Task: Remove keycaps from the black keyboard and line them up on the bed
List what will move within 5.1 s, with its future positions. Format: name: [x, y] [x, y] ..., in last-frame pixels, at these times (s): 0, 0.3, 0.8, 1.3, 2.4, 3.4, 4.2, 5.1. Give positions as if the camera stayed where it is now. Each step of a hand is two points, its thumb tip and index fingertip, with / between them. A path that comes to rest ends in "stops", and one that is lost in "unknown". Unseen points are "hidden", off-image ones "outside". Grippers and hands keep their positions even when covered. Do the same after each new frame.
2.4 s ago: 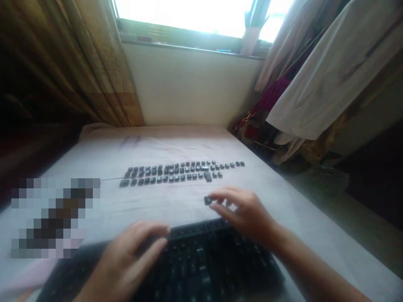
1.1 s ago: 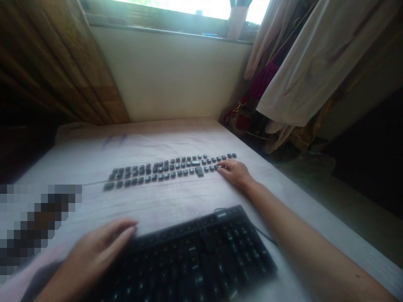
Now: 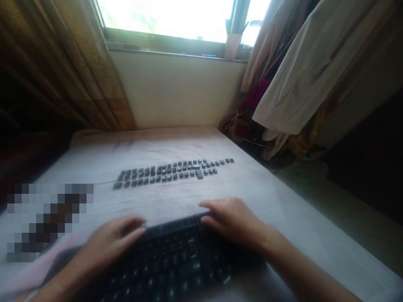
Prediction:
wire keycap puller: hidden hidden [219, 217] [251, 183] [236, 204] [231, 210] [236, 217] [244, 205]
left hand: [143, 228]/[146, 225] [144, 228]/[145, 225] [145, 229]/[146, 227] [144, 229]/[143, 225] [139, 233]/[135, 227] [142, 231]/[140, 227] stops
right hand: [205, 218]/[199, 207] [202, 237]/[192, 216] [210, 214]/[198, 213] [242, 182]/[233, 189] [228, 216]/[225, 215] [226, 220]/[224, 224] [228, 222]/[224, 228] [231, 210]/[230, 217]

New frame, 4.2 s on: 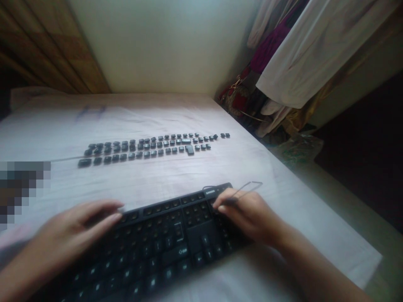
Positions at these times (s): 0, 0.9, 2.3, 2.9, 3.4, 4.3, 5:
wire keycap puller: [231, 200] [241, 186] [231, 225] [211, 245] [230, 205] [218, 142] [222, 137]
black keycap: [215, 210] [219, 205] [196, 218] [199, 219] [215, 194] [213, 145] [214, 146]
left hand: [115, 218]/[117, 210] [114, 216]/[117, 209] [189, 224]/[196, 222] [194, 222]/[196, 219] [186, 221]/[190, 212] [180, 216]/[189, 212] unknown
right hand: [221, 205]/[216, 212] [226, 193]/[222, 200] [214, 227]/[205, 224] [202, 232]/[199, 212] [217, 199]/[211, 193] [213, 148]/[210, 144] [219, 142]/[212, 135]

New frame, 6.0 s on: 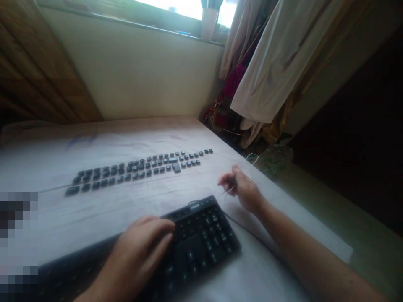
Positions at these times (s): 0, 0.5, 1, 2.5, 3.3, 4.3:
wire keycap puller: [236, 180] [218, 186] [221, 187] [217, 210] [220, 193] [212, 233]
black keycap: hidden hidden hidden [207, 218] [205, 214] [183, 236]
left hand: [168, 234]/[175, 231] [170, 235]/[176, 231] [171, 238]/[176, 231] [167, 237]/[169, 215] [168, 237]/[169, 217] [181, 244]/[184, 239]
right hand: [231, 163]/[219, 185] [208, 192]/[209, 190] [213, 193]/[213, 194] [210, 217]/[206, 221] [212, 202]/[209, 207] [198, 241]/[186, 238]

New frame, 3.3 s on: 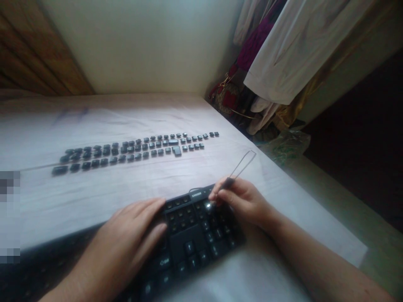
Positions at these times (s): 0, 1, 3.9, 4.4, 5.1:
wire keycap puller: [228, 183] [218, 233] [213, 142] [218, 141] [246, 155]
black keycap: [208, 206] [181, 230] [207, 144] stops
left hand: [165, 226]/[166, 204] [178, 237]/[183, 231] unknown
right hand: [218, 192]/[213, 197] [200, 240]/[185, 238] [209, 146]/[206, 143] [211, 143]/[210, 143] [239, 156]/[231, 167]

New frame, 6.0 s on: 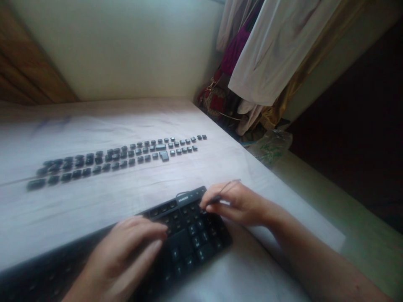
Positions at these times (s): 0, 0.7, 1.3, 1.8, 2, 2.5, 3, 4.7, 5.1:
wire keycap puller: [215, 200] [212, 196] [214, 194] [197, 230] [194, 237] [205, 223] [177, 261] [208, 147] [208, 147]
black keycap: [203, 210] [202, 209] [193, 216] [159, 249] [162, 249] [165, 237] [165, 248] [200, 148] [200, 147]
left hand: [157, 246]/[165, 234] [158, 250]/[168, 228] [162, 250]/[170, 226] [166, 254]/[171, 237] [162, 250]/[170, 242] [159, 244]/[167, 234] [159, 253]/[166, 243] unknown
right hand: [207, 208]/[203, 213] [204, 205]/[201, 210] [202, 204]/[195, 211] [184, 246]/[170, 247] [180, 251]/[165, 251] [191, 227]/[175, 231] [169, 254]/[164, 242] [202, 150]/[199, 145] [202, 150]/[200, 145]

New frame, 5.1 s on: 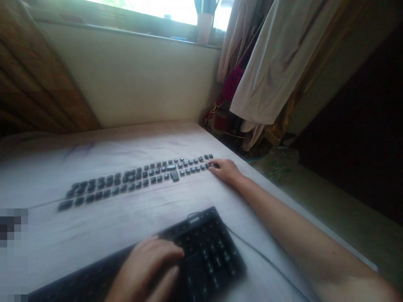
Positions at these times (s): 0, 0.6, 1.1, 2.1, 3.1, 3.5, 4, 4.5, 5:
black keyboard: [144, 277] [144, 277] outside outside [150, 296] stops
wire keycap puller: [215, 165] [231, 162] [258, 183] outside outside outside outside outside outside
left hand: [173, 271]/[182, 257] [171, 264]/[180, 255] [80, 288]/[97, 262] outside outside outside outside outside outside
right hand: [210, 168]/[208, 164] [219, 160]/[219, 161] [266, 160]/[234, 176] outside/[74, 277] outside outside outside outside outside

